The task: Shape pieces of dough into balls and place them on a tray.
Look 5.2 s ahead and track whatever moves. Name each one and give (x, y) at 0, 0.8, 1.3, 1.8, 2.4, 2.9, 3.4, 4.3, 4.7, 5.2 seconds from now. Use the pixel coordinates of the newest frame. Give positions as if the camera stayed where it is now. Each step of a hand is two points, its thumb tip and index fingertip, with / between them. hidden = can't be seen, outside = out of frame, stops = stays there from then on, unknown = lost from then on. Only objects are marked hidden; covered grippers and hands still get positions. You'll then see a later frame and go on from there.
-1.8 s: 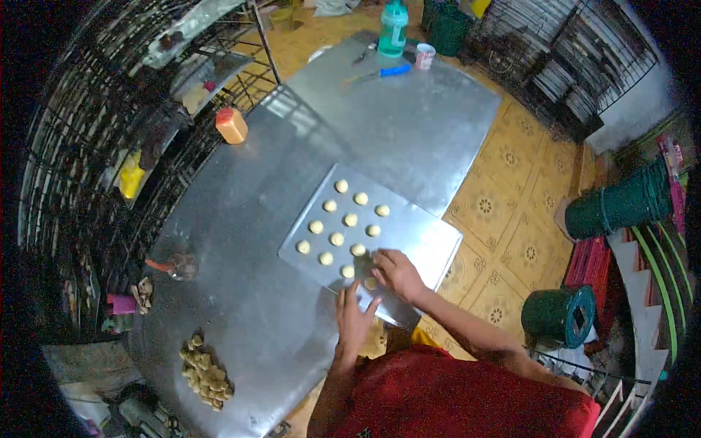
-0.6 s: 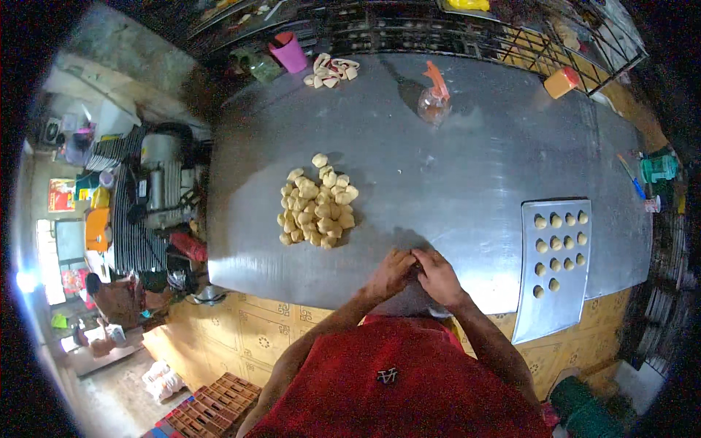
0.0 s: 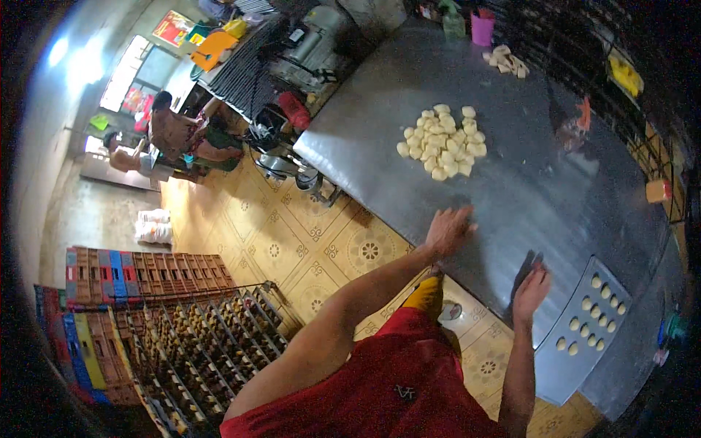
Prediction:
pale dough ball: hidden hidden hidden hidden (482, 192) (580, 357) stops
left hand: (467, 226)/(467, 205) (484, 207)/(484, 188) (499, 200)/(500, 186) (502, 208)/(505, 195) (479, 194)/(486, 188) (572, 360)/(581, 350) (503, 277)/(509, 265) (461, 243)/(467, 232) (454, 219)/(461, 202) (476, 210)/(480, 193)
right hand: (533, 279)/(537, 266) (540, 270)/(544, 256) (536, 267)/(542, 253) (544, 257)/(550, 246) (525, 265)/(532, 259) (579, 362)/(588, 356) (539, 304)/(544, 295) (479, 260)/(485, 244) (525, 298)/(531, 289) (533, 275)/(541, 261)

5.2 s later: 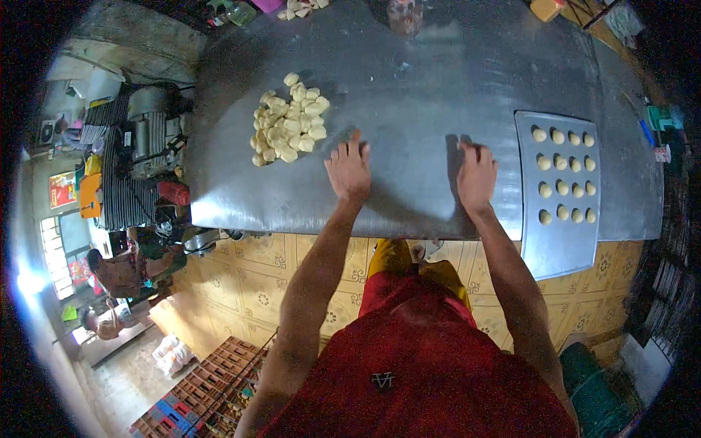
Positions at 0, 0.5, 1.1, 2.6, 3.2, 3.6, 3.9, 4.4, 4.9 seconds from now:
pale dough ball: hidden hidden hidden hidden hidden (310, 139) (372, 161) hidden hidden
left hand: (363, 158)/(354, 141) (374, 141)/(365, 126) (399, 124)/(394, 112) (535, 249)/(542, 228) (344, 173)/(333, 158) (327, 147)/(315, 144) (370, 177)/(363, 164) (361, 180)/(354, 159) (369, 154)/(356, 139)
right hand: (466, 173)/(464, 155) (465, 161)/(460, 144) (466, 137)/(461, 125) (553, 242)/(558, 230) (445, 164)/(447, 144) (447, 164)/(448, 143) (405, 180)/(411, 156) (475, 186)/(470, 167) (466, 165)/(461, 147)

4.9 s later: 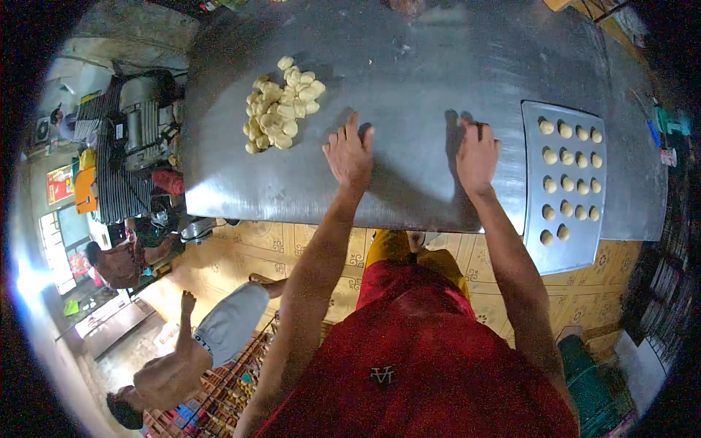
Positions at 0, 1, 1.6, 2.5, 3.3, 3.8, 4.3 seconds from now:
left hand: (367, 140)/(353, 124) (401, 111)/(395, 93) (412, 88)/(407, 77) (567, 243)/(575, 229) (293, 122)/(280, 109) (328, 143)/(316, 132) (337, 184)/(329, 162)
right hand: (468, 154)/(464, 135) (458, 128)/(455, 111) (457, 111)/(458, 99) (581, 234)/(588, 226) (462, 149)/(465, 127) (453, 151)/(459, 129) (481, 201)/(483, 194)

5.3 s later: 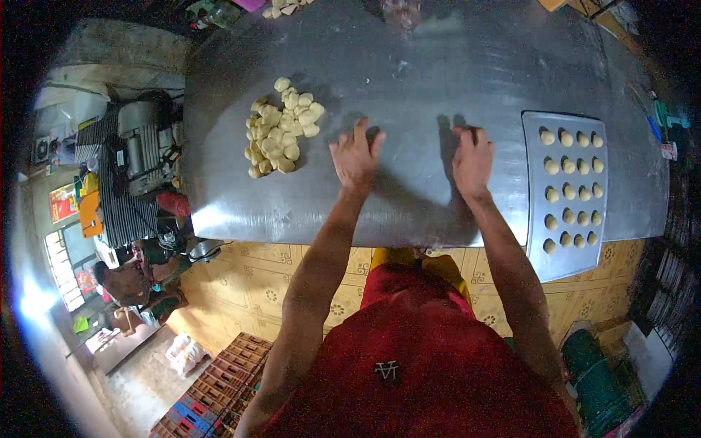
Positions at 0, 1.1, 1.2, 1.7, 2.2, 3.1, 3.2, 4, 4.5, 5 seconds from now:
pale dough ball: hidden hidden hidden (381, 137) (541, 267) stops
pale dough ball: hidden hidden hidden (473, 160) (513, 200) (561, 261) stops
left hand: (377, 146)/(362, 130) (410, 125)/(404, 109) (417, 116)/(411, 104) (388, 145)/(388, 133) (534, 274)/(544, 255) (318, 130)/(303, 120) (324, 143)/(313, 136) (353, 182)/(341, 164) (358, 168)/(345, 152) (370, 148)/(358, 133)
right hand: (466, 161)/(460, 141) (458, 121)/(452, 105) (452, 113)/(448, 98) (465, 165)/(468, 156) (554, 262)/(563, 252) (455, 167)/(456, 146) (455, 164)/(457, 143) (469, 190)/(467, 171) (469, 184)/(460, 168) (468, 172)/(463, 153)

